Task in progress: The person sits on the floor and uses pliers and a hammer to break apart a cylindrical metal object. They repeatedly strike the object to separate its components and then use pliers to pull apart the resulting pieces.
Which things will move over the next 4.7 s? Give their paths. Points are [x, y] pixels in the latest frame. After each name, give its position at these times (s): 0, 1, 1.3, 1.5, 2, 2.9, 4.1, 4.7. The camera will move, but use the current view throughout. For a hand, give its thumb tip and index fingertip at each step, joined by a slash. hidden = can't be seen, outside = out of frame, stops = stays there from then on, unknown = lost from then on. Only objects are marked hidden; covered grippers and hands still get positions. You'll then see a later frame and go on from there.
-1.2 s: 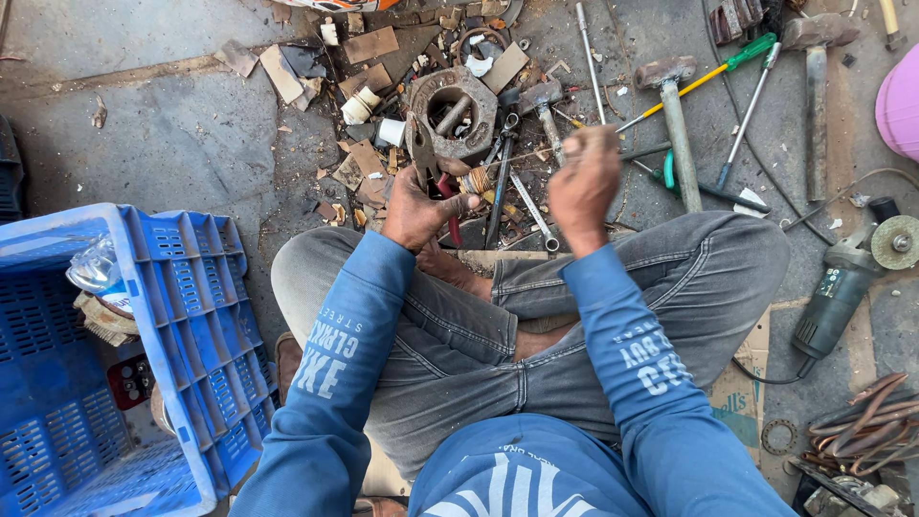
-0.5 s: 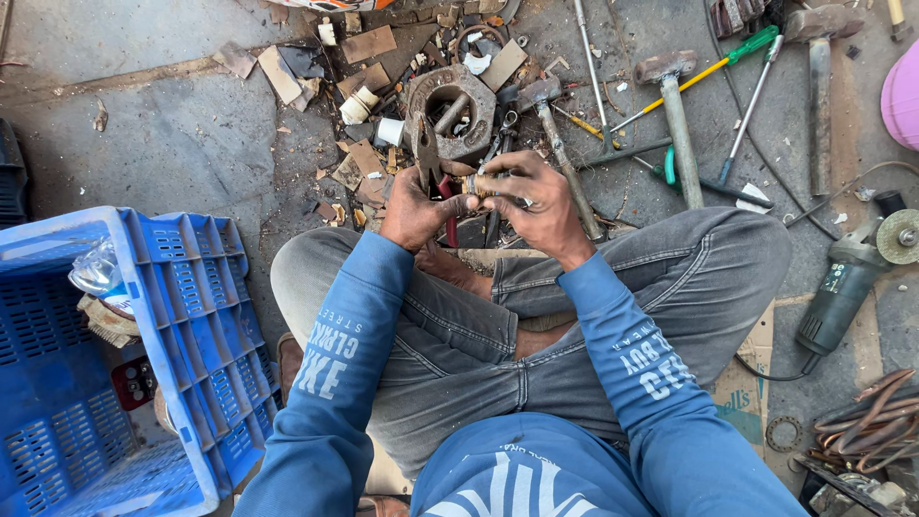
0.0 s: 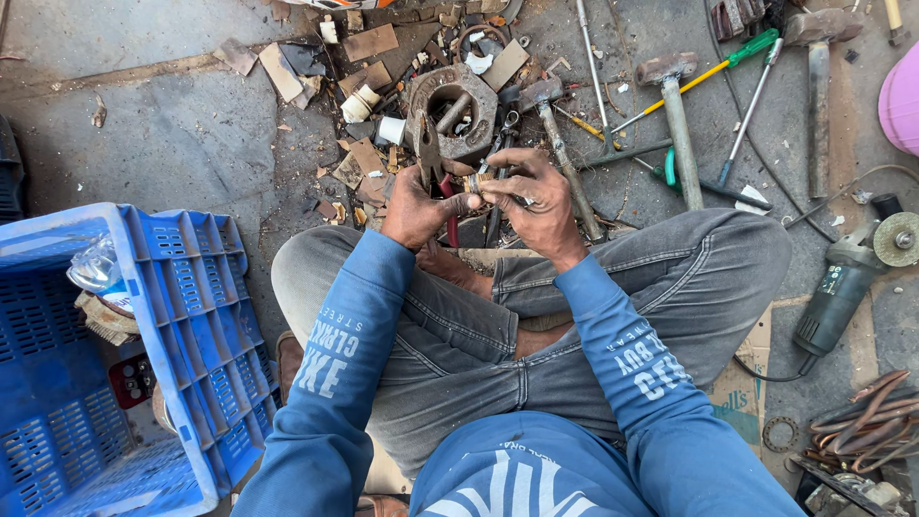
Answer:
red-handled pliers: [437, 178] [406, 173] [419, 178] [423, 180] [427, 180] [409, 172] [421, 176] [420, 176]
cylindrical brass pipe fitting: [480, 184] [448, 161] [461, 170] [464, 180] [469, 181] [454, 164] [462, 171] [467, 178]
left hand: [481, 203]/[466, 173] [434, 162]/[426, 151] [448, 169]/[443, 163] [454, 171]/[448, 170] [465, 174]/[457, 173] [450, 172]/[433, 159] [446, 165]/[445, 171] [459, 188]/[454, 166]
right hand: [483, 197]/[482, 184] [540, 163]/[543, 166] [482, 202]/[492, 162] [470, 198]/[467, 169] [476, 170]/[484, 172] [685, 115]/[685, 124] [482, 163]/[492, 168] [495, 191]/[505, 145]

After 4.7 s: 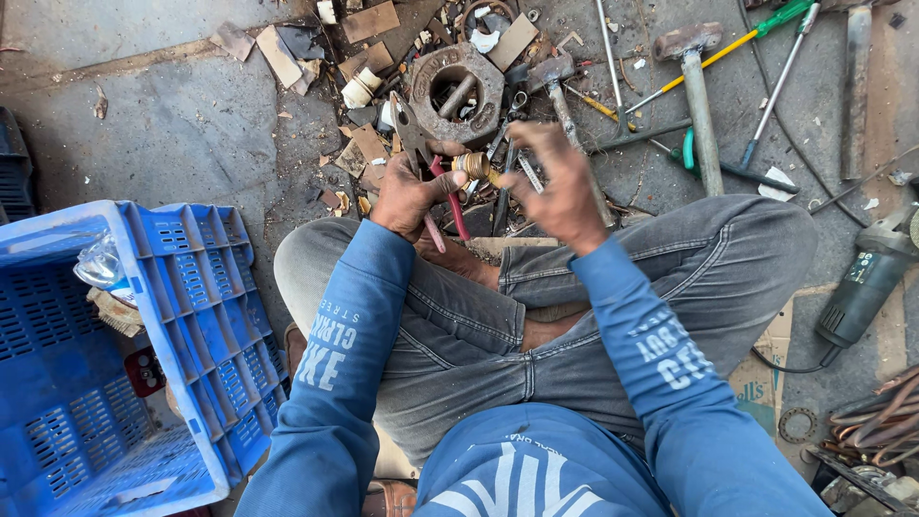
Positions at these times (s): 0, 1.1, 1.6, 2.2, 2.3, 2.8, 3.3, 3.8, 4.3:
red-handled pliers: [424, 164] [416, 165] [440, 167] [393, 161] [391, 161] [386, 160] [431, 157] [421, 161] [410, 158]
cylindrical brass pipe fitting: [472, 165] [453, 146] [481, 167] [525, 95] [499, 108] [466, 124] [484, 147] [562, 166] [697, 196]
left hand: [464, 176]/[458, 153] [427, 138]/[441, 141] [457, 160]/[474, 159] [403, 135]/[417, 136] [399, 135]/[415, 135] [398, 131]/[410, 127] [458, 142]/[465, 133] [441, 139]/[440, 133] [433, 139]/[431, 137]
right hand: [501, 180]/[512, 131] [560, 138]/[566, 148] [470, 196]/[477, 149] [509, 112]/[528, 81] [484, 113]/[505, 82] [460, 135]/[457, 92] [477, 165]/[493, 130] [554, 191]/[585, 143] [664, 202]/[754, 187]

